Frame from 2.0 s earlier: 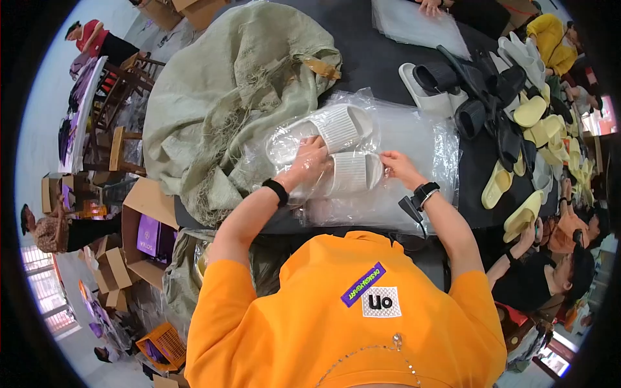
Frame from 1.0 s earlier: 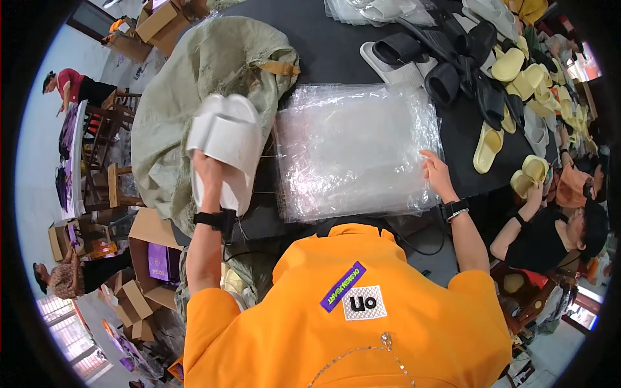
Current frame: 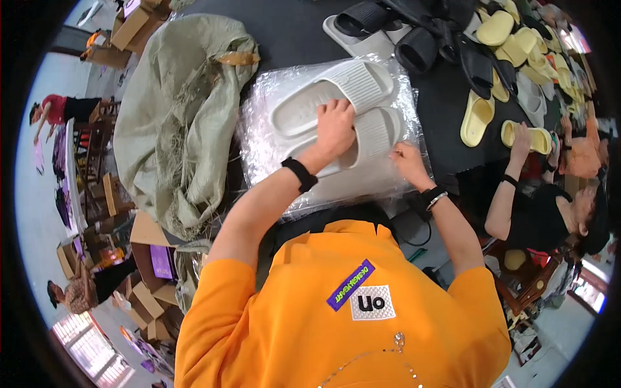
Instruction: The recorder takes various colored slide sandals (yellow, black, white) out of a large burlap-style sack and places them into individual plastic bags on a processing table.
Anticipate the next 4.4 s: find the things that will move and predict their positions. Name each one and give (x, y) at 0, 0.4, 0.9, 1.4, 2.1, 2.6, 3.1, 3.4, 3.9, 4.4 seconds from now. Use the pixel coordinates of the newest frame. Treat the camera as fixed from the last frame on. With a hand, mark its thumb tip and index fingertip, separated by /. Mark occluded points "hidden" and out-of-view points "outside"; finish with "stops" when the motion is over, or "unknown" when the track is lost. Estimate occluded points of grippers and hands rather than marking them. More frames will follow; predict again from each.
pair of white slide sandals: (338, 121) (261, 106) (317, 160) (276, 138) (288, 100) (333, 144) (334, 147) (335, 144) (354, 108) (461, 28)
left hand: (346, 122)/(351, 112) (255, 110)/(255, 102) (322, 169)/(325, 162) (269, 147)/(270, 136) (280, 104)/(282, 95) (332, 149)/(337, 140) (334, 157)/(343, 147) (334, 153)/(342, 144) (346, 131)/(356, 115) (302, 151)/(303, 140)
right hand: (393, 157)/(393, 150) (397, 158)/(394, 147) (397, 155)/(397, 135) (396, 165)/(403, 142) (375, 182)/(383, 150) (385, 132)/(382, 109) (381, 155)/(380, 128) (376, 152)/(378, 121) (397, 107)/(397, 81) (462, 59)/(486, 50)

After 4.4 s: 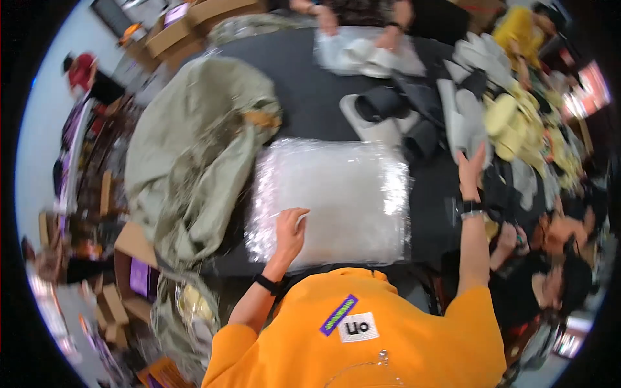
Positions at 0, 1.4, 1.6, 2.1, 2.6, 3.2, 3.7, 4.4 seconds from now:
pair of white slide sandals: (464, 121) (457, 132) stops
large green woven sack: (199, 155) (199, 155) (199, 155) (199, 155) (192, 156) (142, 177) (168, 177) (165, 174)
left hand: (303, 219)/(306, 210) (258, 219)/(244, 210) (216, 191)/(214, 182) (168, 186)/(160, 171) (125, 154)/(131, 148) (75, 183)/(81, 172) (149, 235)/(160, 217) (168, 156)/(138, 141)
right hand: (459, 151)/(482, 142) (372, 207)/(388, 179) (346, 232)/(345, 197) (340, 245)/(338, 207) (343, 241)/(342, 204) (230, 158)/(211, 149) (170, 92)/(165, 104) (161, 79)/(157, 77)

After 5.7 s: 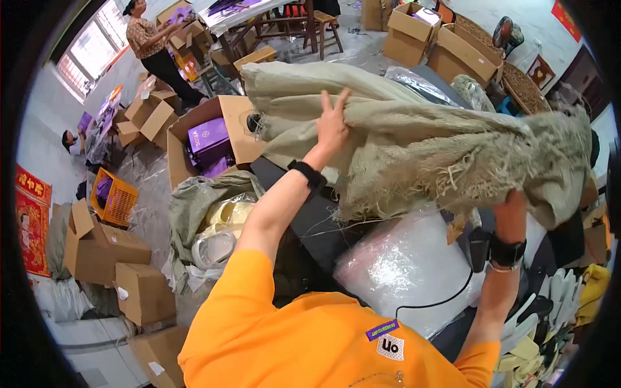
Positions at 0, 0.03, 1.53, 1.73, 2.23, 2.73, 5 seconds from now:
large green woven sack: (408, 145) (406, 143) hidden hidden (370, 150) (371, 140) (448, 171)
left hand: (339, 122)/(329, 89) (340, 115)/(335, 88) (386, 202)/(405, 184) (225, 124)/(207, 109) (244, 125)/(245, 132) (298, 93)/(293, 79) (466, 108)/(454, 71)

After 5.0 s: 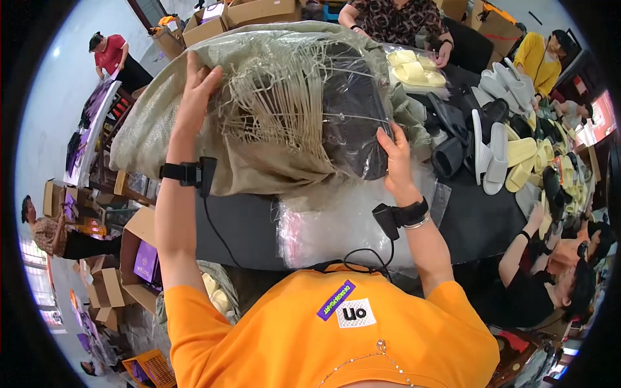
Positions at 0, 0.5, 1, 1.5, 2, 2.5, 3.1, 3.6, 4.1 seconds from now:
large green woven sack: (262, 116) (261, 114) (253, 112) (253, 107) (269, 130) (267, 129) (255, 128) (209, 163) (220, 166)
bagged black slide sandals: (354, 116) (360, 98) (290, 121) (281, 140) (275, 149) (268, 158) (276, 166) hidden hidden
left hand: (216, 68)/(195, 53) (250, 109)/(232, 68) (195, 95)/(201, 89) (206, 130)/(215, 99) (256, 104)/(249, 95) (218, 118)/(226, 102) (192, 84)/(198, 73) (214, 147)/(222, 139) (152, 194)/(139, 204)
right hand: (382, 131)/(382, 121) (389, 118)/(390, 111) (306, 123)/(302, 120) (293, 134)/(303, 137) (305, 141)/(305, 140) (289, 134)/(274, 139) (289, 179)/(290, 149) (271, 172)/(250, 158) (261, 174)/(260, 166)

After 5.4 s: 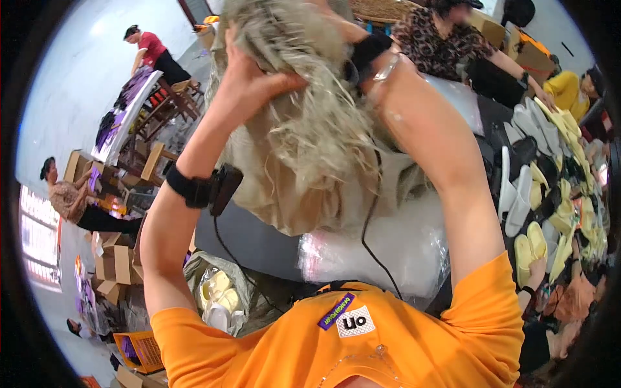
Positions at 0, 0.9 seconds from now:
large green woven sack: (301, 131) (313, 102)
left hand: (294, 74)/(269, 29) outside
right hand: outside (398, 84)/(390, 78)

